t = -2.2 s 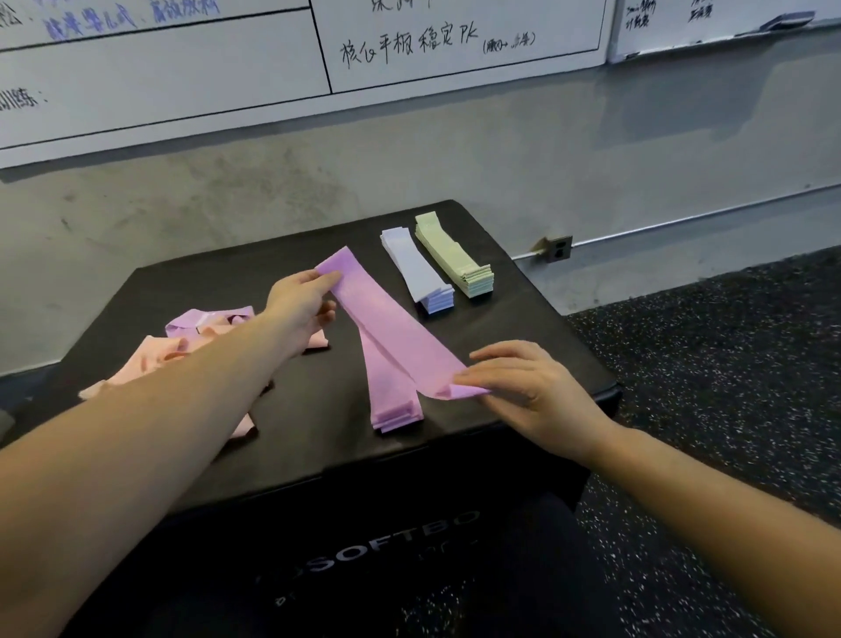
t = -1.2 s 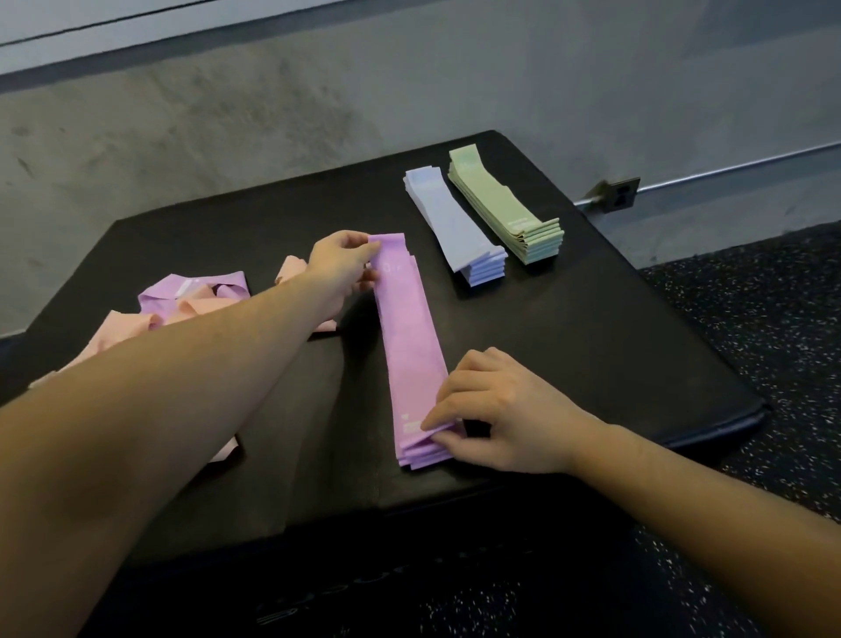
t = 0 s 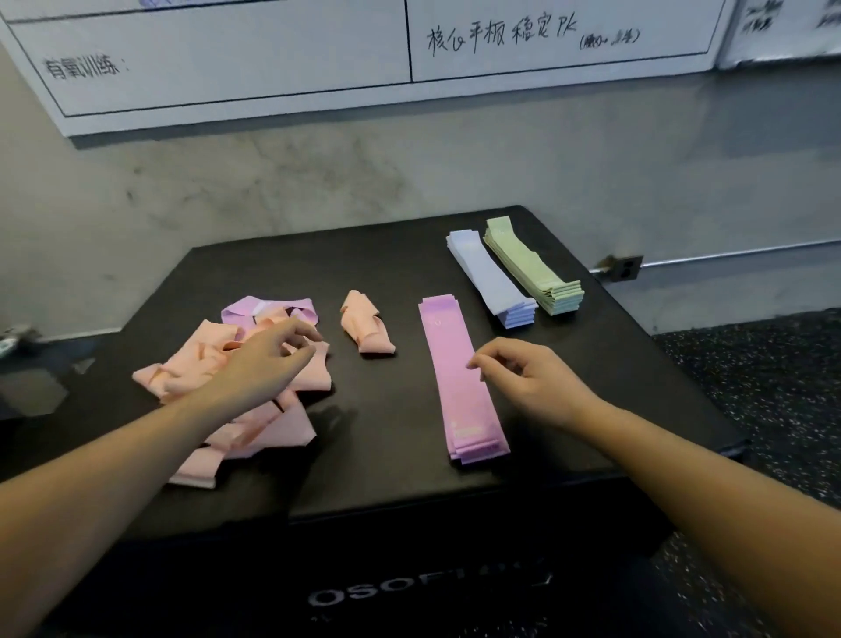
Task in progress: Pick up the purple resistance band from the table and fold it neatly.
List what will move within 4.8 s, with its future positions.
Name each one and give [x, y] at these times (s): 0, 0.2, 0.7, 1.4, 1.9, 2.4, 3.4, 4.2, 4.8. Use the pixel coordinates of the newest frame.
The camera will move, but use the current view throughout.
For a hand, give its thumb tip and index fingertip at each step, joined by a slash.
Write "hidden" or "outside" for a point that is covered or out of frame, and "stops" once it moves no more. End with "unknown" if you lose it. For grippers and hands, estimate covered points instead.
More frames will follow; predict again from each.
purple resistance band: [267, 309] [267, 309] [267, 309] [244, 309] [241, 315] [301, 333] [331, 316] [403, 404] [404, 417]
left hand: [313, 345]/[324, 341] [266, 368]/[279, 364] [242, 358]/[245, 339] [231, 364]/[239, 361] [235, 363]/[223, 328] [235, 366]/[237, 364] [306, 309]/[310, 297] [392, 290]/[409, 292] [375, 294]/[395, 281]
right hand: [475, 360]/[465, 370] [422, 355]/[410, 353] [304, 329]/[291, 329] [244, 326]/[232, 334] [248, 303]/[252, 307] [287, 335]/[318, 341] [334, 296]/[321, 294] [426, 315]/[428, 304] [471, 308]/[452, 319]

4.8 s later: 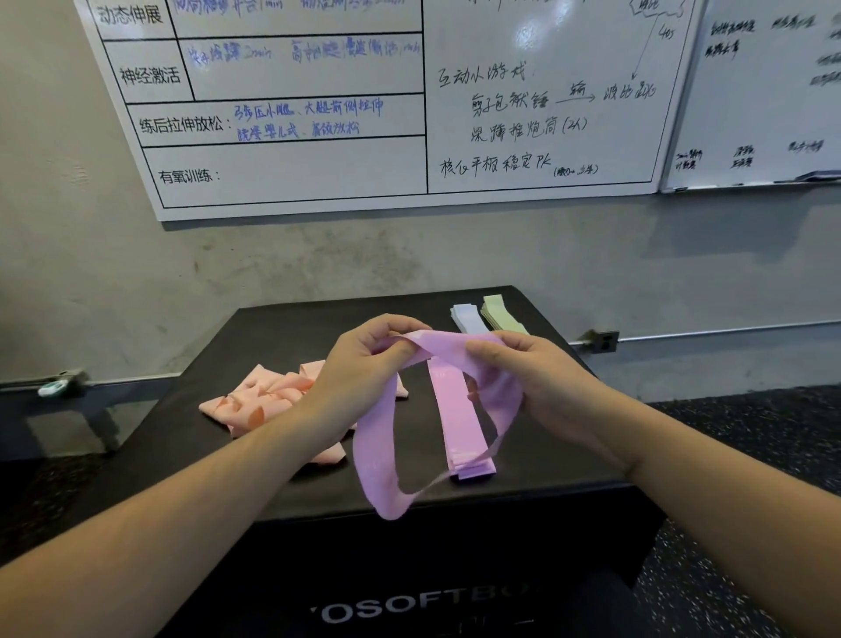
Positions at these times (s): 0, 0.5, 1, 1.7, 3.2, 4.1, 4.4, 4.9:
purple resistance band: [427, 414] [476, 421] [487, 442] [493, 439] [486, 383] [487, 387] [484, 397] [465, 397]
left hand: [415, 341]/[427, 334] [424, 351]/[453, 333] [448, 351]/[475, 347] [490, 366]/[497, 358] [419, 336]/[419, 339] [422, 334]/[427, 329] [431, 340]/[428, 341] [446, 341]/[444, 334]
right hand: [468, 349]/[457, 357] [476, 357]/[468, 344] [478, 363]/[473, 353] [479, 346]/[481, 343] [582, 428]/[572, 421] [569, 458]/[564, 444] [556, 459]/[551, 454] [487, 447]/[479, 441]

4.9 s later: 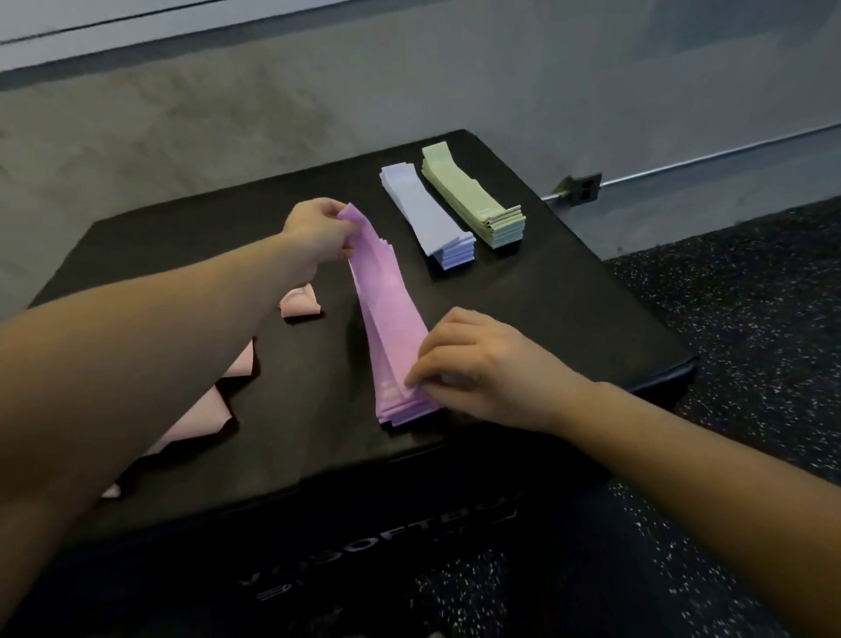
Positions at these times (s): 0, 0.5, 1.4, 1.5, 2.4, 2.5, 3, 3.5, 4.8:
purple resistance band: [390, 305] [390, 327] hidden hidden hidden hidden hidden hidden hidden
stack of purple resistance bands: [386, 345] [386, 345] [389, 316] [386, 310] [282, 332] [279, 332] [349, 341] [358, 356] [362, 352]
left hand: [358, 223]/[356, 212] [373, 245]/[371, 242] [352, 231]/[351, 226] [333, 225]/[338, 216] [171, 274]/[155, 265] [168, 278]/[154, 267] [235, 373]/[223, 321] [249, 380]/[265, 360] [239, 369]/[248, 323]
right hand: [419, 386]/[408, 377] [401, 390]/[381, 372] [379, 330]/[412, 299] [372, 343]/[406, 305] [376, 392]/[383, 370] [382, 386]/[391, 376] [456, 321]/[433, 295] [459, 345]/[440, 326] [473, 351]/[452, 307]

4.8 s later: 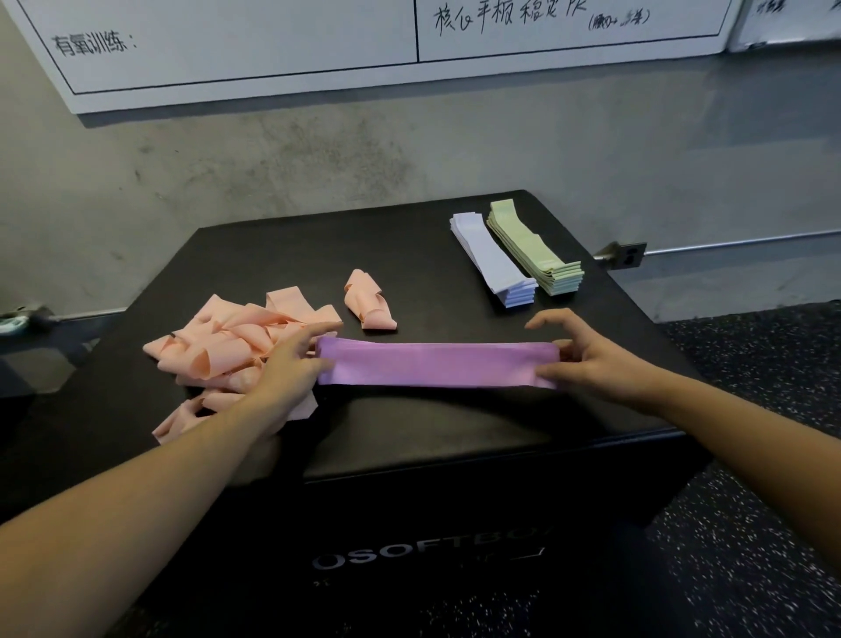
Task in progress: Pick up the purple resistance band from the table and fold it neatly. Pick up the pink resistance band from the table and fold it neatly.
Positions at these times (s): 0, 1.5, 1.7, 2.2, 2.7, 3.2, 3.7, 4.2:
stack of purple resistance bands: [438, 364] [435, 258] [430, 255] [434, 270] [433, 262] stops
left hand: [329, 364]/[344, 326] [408, 199]/[425, 195] [411, 205]/[427, 201] [421, 226]/[424, 215] [407, 250]/[419, 244] [330, 349]/[352, 341] [338, 338]/[354, 333] [348, 328]/[353, 304]
right hand: [538, 376]/[525, 336] [462, 304]/[452, 299] [447, 295]/[440, 291] [441, 305]/[436, 301] [446, 295]/[436, 296] [420, 354]/[409, 355] [360, 326]/[361, 286] [382, 316]/[371, 311]

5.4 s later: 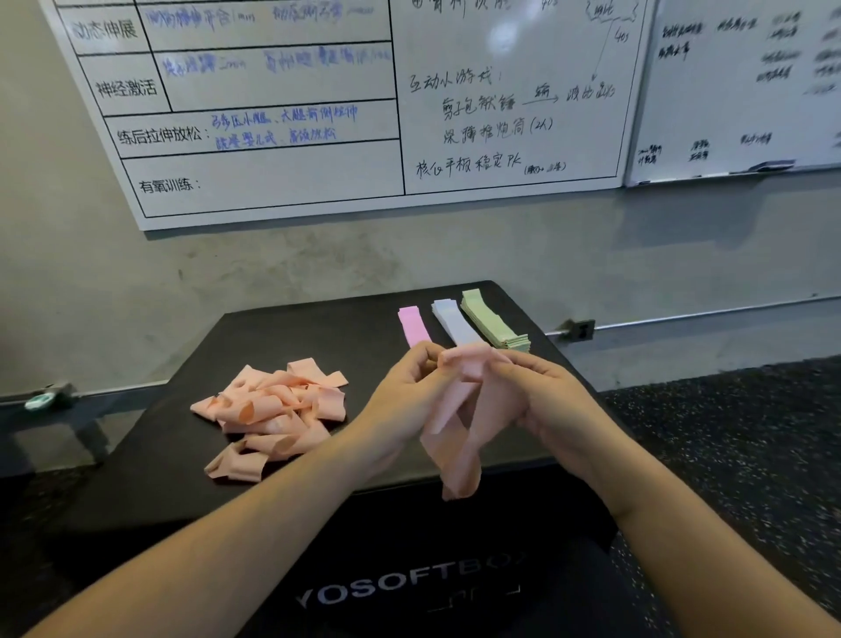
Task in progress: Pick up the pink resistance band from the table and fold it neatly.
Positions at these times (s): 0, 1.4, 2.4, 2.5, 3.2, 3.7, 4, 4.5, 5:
pink resistance band: [465, 414] [506, 455] [539, 491] [537, 491] [485, 486] [502, 488] [502, 482] [510, 467] [466, 424]
left hand: [466, 357]/[462, 368] [491, 418]/[491, 399] [475, 422]/[482, 409] [471, 438]/[484, 424] [447, 456]/[474, 391] [482, 423]/[487, 416] [475, 415]/[485, 410] [508, 428]/[518, 429] [441, 384]/[448, 370]
right hand: [490, 365]/[471, 358] [564, 392]/[531, 411] [555, 404]/[549, 404] [557, 402]/[546, 408] [526, 470]/[522, 448] [508, 414]/[527, 420] [501, 429]/[503, 435] [492, 396]/[490, 395] [483, 488]/[510, 425]

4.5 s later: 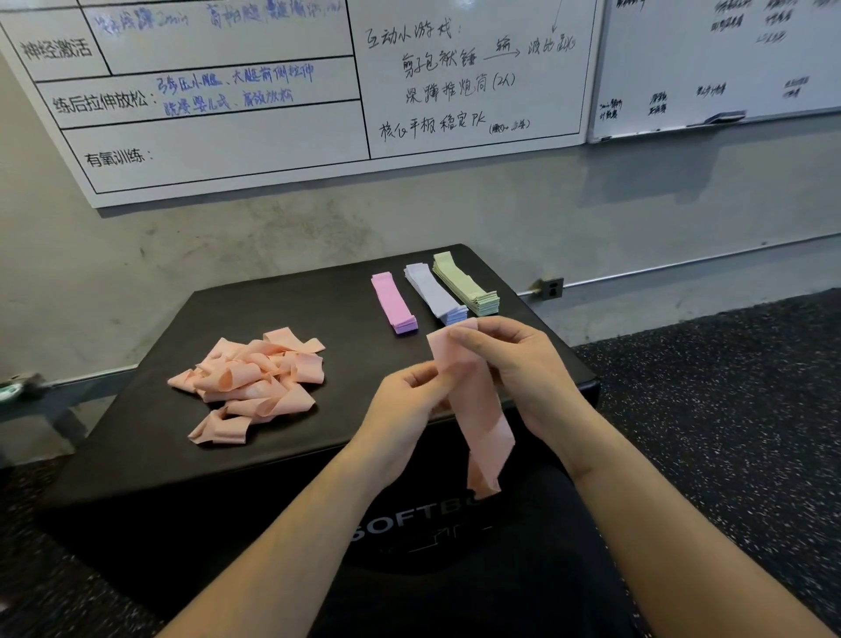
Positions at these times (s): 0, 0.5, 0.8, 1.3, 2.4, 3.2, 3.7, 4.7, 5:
pink resistance band: [476, 401] [436, 368] [441, 372] [456, 376] [430, 387] [422, 376] [425, 369] [438, 365] [439, 372]
left hand: [469, 361]/[479, 363] [408, 330]/[415, 318] [382, 332]/[389, 318] [409, 339]/[415, 341] [367, 335]/[370, 326] [357, 320]/[357, 311] [368, 312]/[371, 300] [375, 333]/[378, 324] [371, 338]/[366, 327]
right hand: [453, 333]/[452, 333] [450, 418]/[474, 363] [472, 395]/[464, 386] [491, 362]/[481, 362] [494, 374]/[490, 381] [500, 404]/[499, 375] [495, 400]/[495, 393] [534, 376]/[538, 383] [532, 377]/[544, 378]

